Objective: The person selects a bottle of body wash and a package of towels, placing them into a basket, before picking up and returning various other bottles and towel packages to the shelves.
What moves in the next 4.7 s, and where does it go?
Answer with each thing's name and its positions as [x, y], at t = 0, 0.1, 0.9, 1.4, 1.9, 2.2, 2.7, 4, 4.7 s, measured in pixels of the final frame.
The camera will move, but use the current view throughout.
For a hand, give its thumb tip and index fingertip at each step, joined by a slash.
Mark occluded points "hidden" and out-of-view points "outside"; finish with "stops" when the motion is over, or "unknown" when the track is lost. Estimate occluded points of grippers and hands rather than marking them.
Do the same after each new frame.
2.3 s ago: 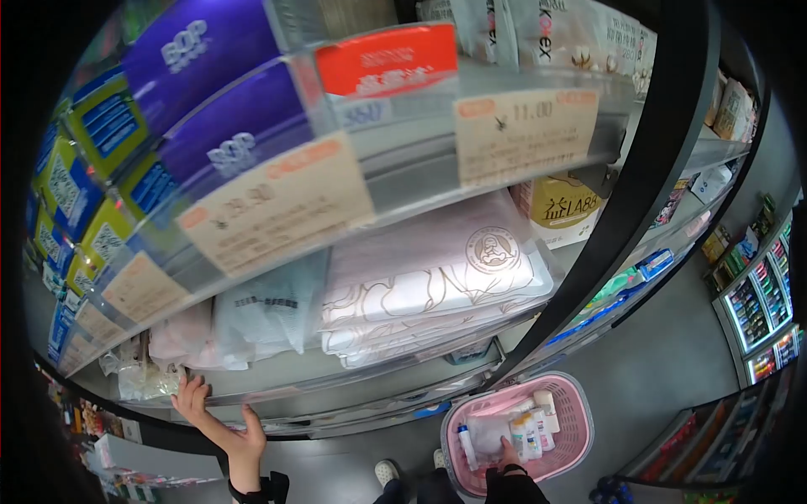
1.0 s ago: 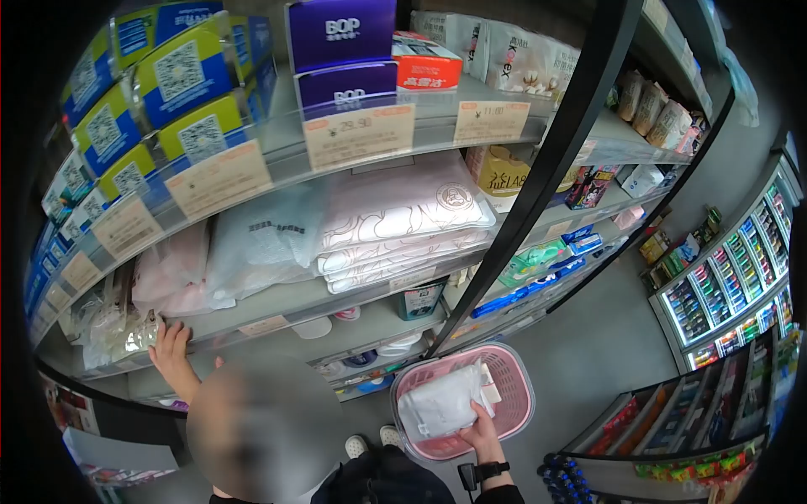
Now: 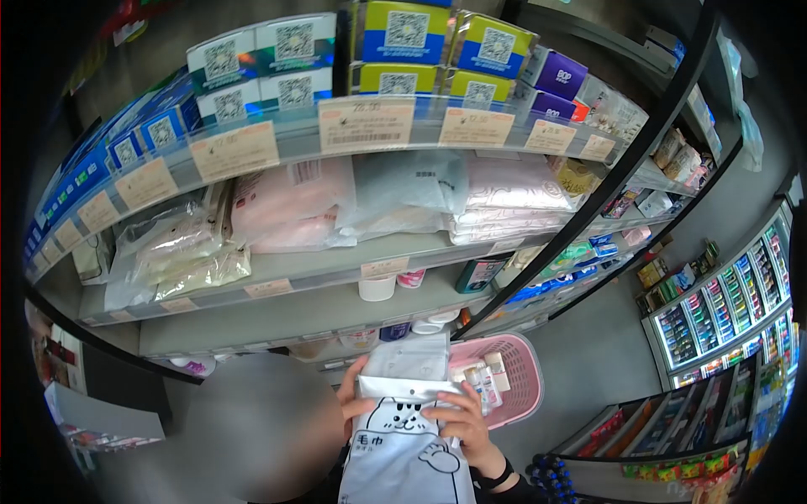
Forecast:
towel package with cartoon cat print: [406, 451] [404, 448] [483, 384] [435, 399] [342, 414] [303, 424] [169, 431] [80, 278] [82, 277]
white Grace towel in frosted bag: [409, 357] [403, 355] [381, 393] [338, 407] [288, 437] [263, 448] [165, 442] [114, 432] [124, 424]
left hand: [374, 398]/[364, 360] [374, 404]/[362, 359] [349, 392]/[333, 351] [331, 398]/[367, 379] [291, 398]/[326, 366] [233, 405]/[266, 369] [114, 393]/[135, 370] [76, 387]/[93, 382] [95, 410]/[112, 405]
right hand: [430, 436]/[446, 433] [430, 434]/[441, 423] [524, 414]/[528, 411] [491, 422]/[497, 417] [404, 474]/[380, 461] [370, 490]/[334, 460] [213, 486]/[200, 470] [73, 309]/[68, 304] [138, 444]/[136, 433]

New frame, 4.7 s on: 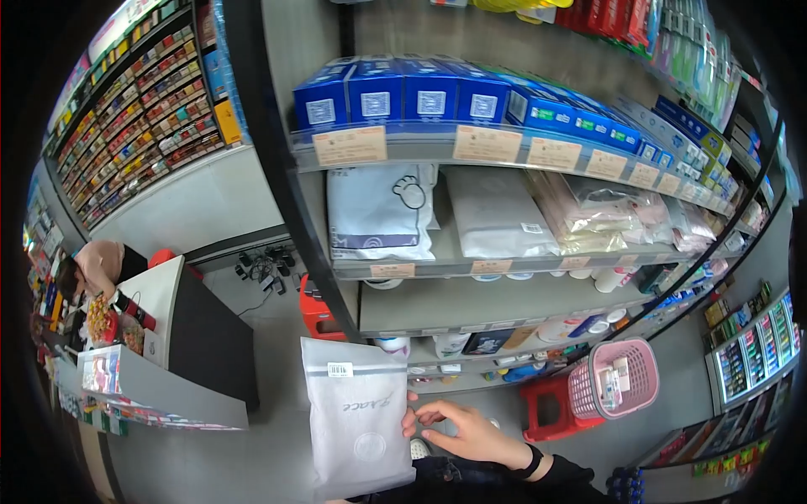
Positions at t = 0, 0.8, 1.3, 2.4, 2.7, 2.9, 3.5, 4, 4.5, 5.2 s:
white Grace towel in frosted bag: [358, 416] [421, 428] [483, 385] [498, 226] [499, 211] [506, 210] stops
left hand: [342, 399]/[400, 385] [384, 411]/[384, 384] [477, 446]/[482, 454] [380, 452]/[378, 451] [380, 458]/[377, 456] [382, 457]/[380, 452] [445, 470]/[444, 452] [554, 423]/[543, 407] [573, 433]/[560, 421] [562, 443]/[549, 433]
right hand: [427, 433]/[421, 419] [502, 408]/[487, 404] [543, 432]/[538, 379] [553, 273]/[542, 246] [546, 237]/[536, 214] [547, 269]/[544, 248] [536, 480]/[530, 477] [606, 448]/[598, 444] [622, 446]/[612, 444] [614, 457]/[606, 454]

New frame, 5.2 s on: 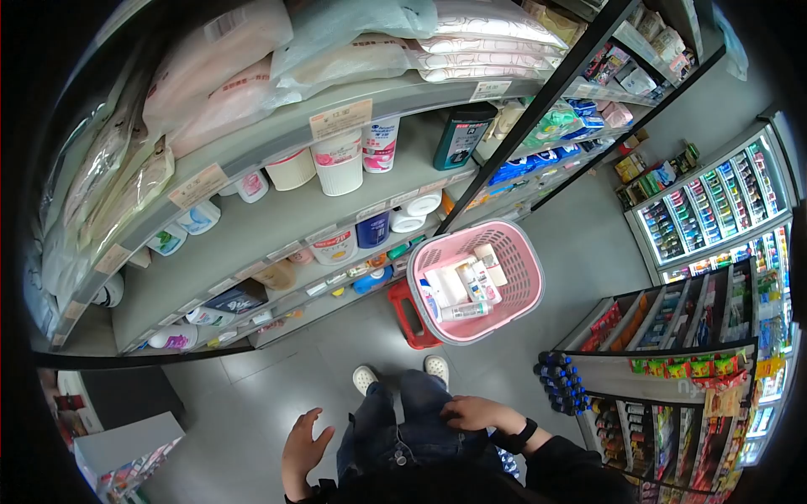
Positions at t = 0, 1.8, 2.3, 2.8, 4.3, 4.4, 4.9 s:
white and pink Clear bottle: hidden [471, 253] [477, 258] [483, 262] hidden hidden [523, 377]
white Pantene bottle with gold cap: hidden [476, 269] [481, 275] [486, 280] [563, 332] [557, 344] [501, 391]

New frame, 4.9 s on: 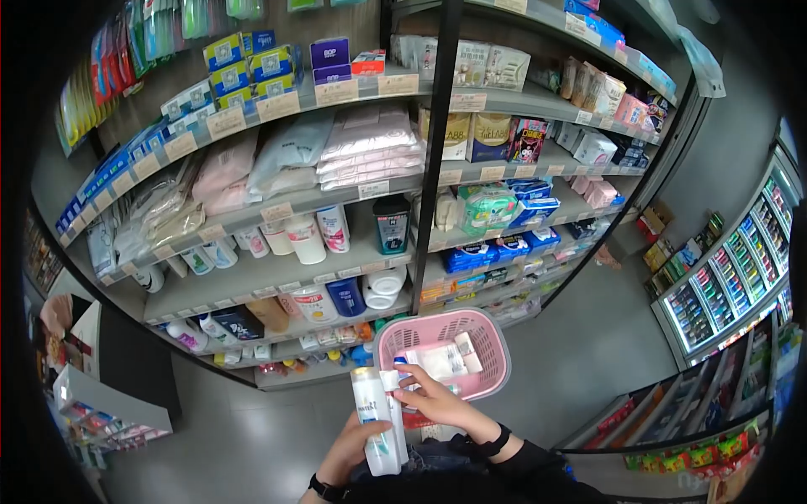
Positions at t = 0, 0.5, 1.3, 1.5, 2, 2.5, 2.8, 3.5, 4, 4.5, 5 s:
white and pink Clear bottle: [396, 416] [381, 420] [380, 417] [382, 413] [402, 385] [394, 376] [352, 377] [246, 293] [253, 250] stops
white Pantene bottle with gold cap: [375, 422] [355, 430] [348, 425] [349, 420] [333, 411] [325, 421] [278, 425] [198, 435] [189, 438] [186, 392] [203, 331]
left hand: [386, 425]/[389, 404] [364, 434]/[374, 414] [359, 425]/[362, 404] [361, 421]/[363, 401] [345, 410]/[339, 392] [331, 416]/[320, 403] [279, 419]/[275, 408] [195, 429]/[198, 421] [187, 432]/[192, 425] [183, 385]/[189, 375] [194, 321]/[207, 315]
right hand: [396, 396]/[394, 370] [373, 422]/[376, 398] [375, 417]/[373, 393] [375, 413]/[373, 392] [396, 377]/[393, 369] [387, 369]/[385, 360] [340, 371]/[340, 363] [231, 298]/[241, 276] [244, 247]/[252, 229] [237, 265]/[245, 246] [213, 359]/[217, 341]

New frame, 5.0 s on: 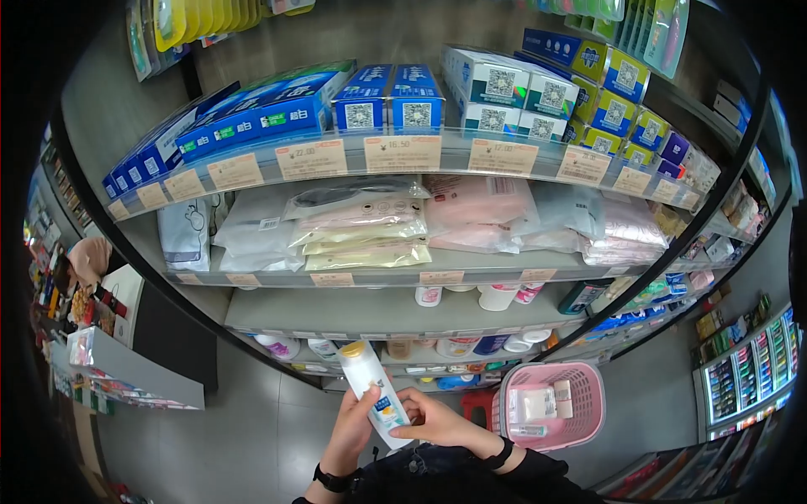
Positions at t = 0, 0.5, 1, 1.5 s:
white Pantene bottle with gold cap: [376, 394] [386, 352] [395, 301] [398, 299]
left hand: [373, 386]/[378, 371] [398, 362]/[382, 336] [401, 296]/[387, 273] [405, 299]/[385, 280]
right hand: [394, 433]/[390, 404] [423, 413]/[424, 379] [498, 413]/[499, 397] [514, 414]/[514, 402]

